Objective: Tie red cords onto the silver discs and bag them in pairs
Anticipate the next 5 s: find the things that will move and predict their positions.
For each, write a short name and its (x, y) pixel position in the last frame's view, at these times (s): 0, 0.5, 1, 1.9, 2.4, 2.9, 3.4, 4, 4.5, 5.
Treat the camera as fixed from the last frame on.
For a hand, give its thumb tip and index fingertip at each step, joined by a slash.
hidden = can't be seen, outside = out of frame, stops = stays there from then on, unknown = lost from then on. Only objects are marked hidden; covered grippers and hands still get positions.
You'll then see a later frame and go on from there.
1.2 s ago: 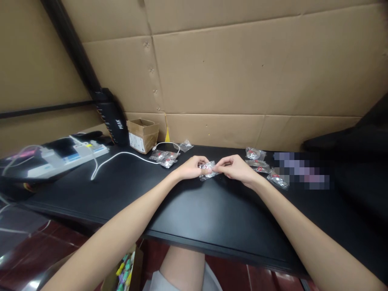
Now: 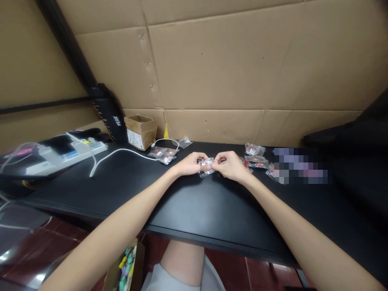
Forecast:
left hand: (211, 169)/(210, 166) (212, 169)/(210, 166) (212, 169)/(210, 165) (212, 168)/(209, 165) (212, 167)/(209, 165) (212, 167)/(208, 165) (210, 161)/(206, 159) stops
right hand: (211, 166)/(215, 167) (213, 165)/(217, 167) (208, 165)/(217, 160) (208, 167)/(210, 165) (209, 166)/(213, 159) (213, 162)/(218, 155) (213, 160)/(212, 162) (212, 157)/(212, 158) (215, 157)/(215, 161) (212, 157)/(212, 160)

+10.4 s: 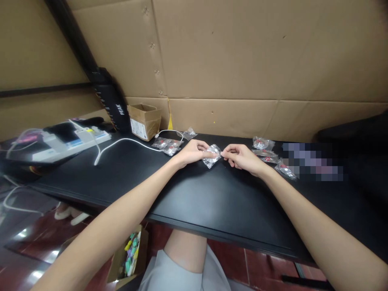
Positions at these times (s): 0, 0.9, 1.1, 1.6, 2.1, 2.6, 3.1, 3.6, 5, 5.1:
clear bag of silver discs: (212, 156) (213, 155) (214, 154) (216, 149) (216, 147) (180, 132) (168, 138) (163, 139) stops
small clear plastic bag: (190, 133) (190, 133) (190, 133) (190, 133) (190, 133) (190, 133) (190, 133) (190, 134) (211, 162) (212, 162)
left hand: (219, 157)/(215, 154) (218, 156)/(216, 152) (219, 154)/(216, 151) (218, 162)/(214, 148) (219, 160)/(216, 147) (181, 130)/(178, 135) (169, 135)/(168, 134) (180, 143)/(187, 144) (203, 156)/(212, 150) (204, 157)/(213, 149)
right hand: (220, 154)/(224, 157) (219, 154)/(222, 159) (221, 151)/(222, 159) (223, 149)/(225, 155) (222, 147)/(222, 152) (220, 147)/(219, 150) (218, 154)/(217, 155) (218, 155)/(215, 156) (218, 160)/(212, 147) (219, 160)/(212, 147)

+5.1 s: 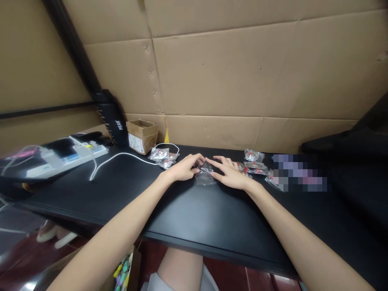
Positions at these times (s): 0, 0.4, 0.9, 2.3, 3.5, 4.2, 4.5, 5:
small clear plastic bag: (206, 175) (206, 173) (204, 165) (210, 168) (199, 171) stops
silver disc with red cord: (240, 167) (240, 167) hidden (223, 156) (203, 150) (210, 155) stops
silver disc with red cord: (249, 176) (249, 176) hidden hidden (244, 173) (223, 153) (216, 156) (215, 157)
left hand: (198, 170)/(206, 162) (202, 171)/(204, 155) (202, 169)/(198, 161) (209, 166)/(213, 161) (204, 148)/(204, 150) (209, 152)/(214, 155) (214, 154)/(219, 155) (218, 158)/(221, 154)
right hand: (212, 173)/(206, 159) (215, 172)/(208, 162) (215, 166)/(209, 163) (226, 151)/(223, 147) (246, 172)/(245, 174) (228, 150)/(228, 155) (219, 153)/(218, 156) (218, 154)/(217, 157)

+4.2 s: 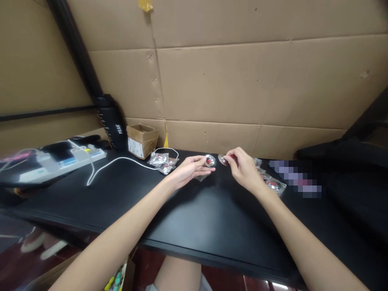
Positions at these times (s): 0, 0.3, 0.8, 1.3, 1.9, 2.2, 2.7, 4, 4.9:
small clear plastic bag: (201, 177) (201, 177) (201, 177) (201, 177) (201, 177) (201, 177) (198, 169) (208, 176) (210, 178)
silver disc with red cord: (210, 161) (211, 161) (212, 162) (211, 159) (211, 161) (211, 163) (221, 157) (214, 176) (215, 178)
silver disc with red cord: (223, 159) (216, 162) (216, 164) (215, 162) (215, 166) (214, 167) (223, 159) (214, 177) (215, 179)
left hand: (209, 158)/(213, 161) (214, 160)/(218, 161) (218, 164)/(221, 160) (216, 162)/(218, 157) (216, 164)/(219, 160) (215, 163)/(217, 159) (197, 160)/(201, 158) (208, 173)/(208, 174) (208, 182)/(212, 176)
right hand: (227, 156)/(228, 161) (219, 159)/(218, 163) (218, 160)/(217, 163) (216, 166)/(215, 163) (217, 171)/(212, 164) (217, 170)/(212, 164) (223, 162)/(222, 157) (213, 181)/(212, 176) (215, 182)/(213, 175)

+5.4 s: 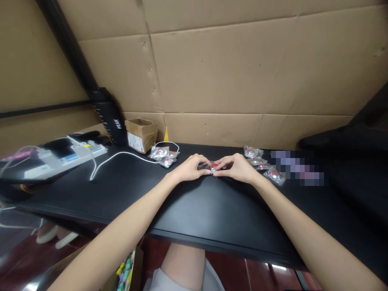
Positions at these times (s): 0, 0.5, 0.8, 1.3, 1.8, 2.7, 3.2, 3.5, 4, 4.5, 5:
small clear plastic bag: (209, 168) (209, 164) (209, 161) (210, 161) (210, 159) (212, 161) (214, 164) stops
left hand: (212, 173)/(214, 168) (209, 172)/(214, 168) (205, 167)/(214, 167) (212, 169)/(215, 165) (209, 166)/(213, 163) (213, 167)/(216, 164) (212, 166)/(213, 166) (212, 165)/(209, 164) (210, 166)/(209, 162) (211, 167)/(212, 163) (212, 168)/(210, 158)
right hand: (214, 175)/(214, 170) (217, 173)/(214, 172) (214, 172)/(217, 168) (212, 171)/(218, 169) (211, 170)/(214, 168) (216, 173)/(216, 163) (213, 176)/(216, 164) (211, 180)/(216, 165) (218, 156)/(225, 156) (222, 164)/(220, 165) (222, 167)/(222, 167)

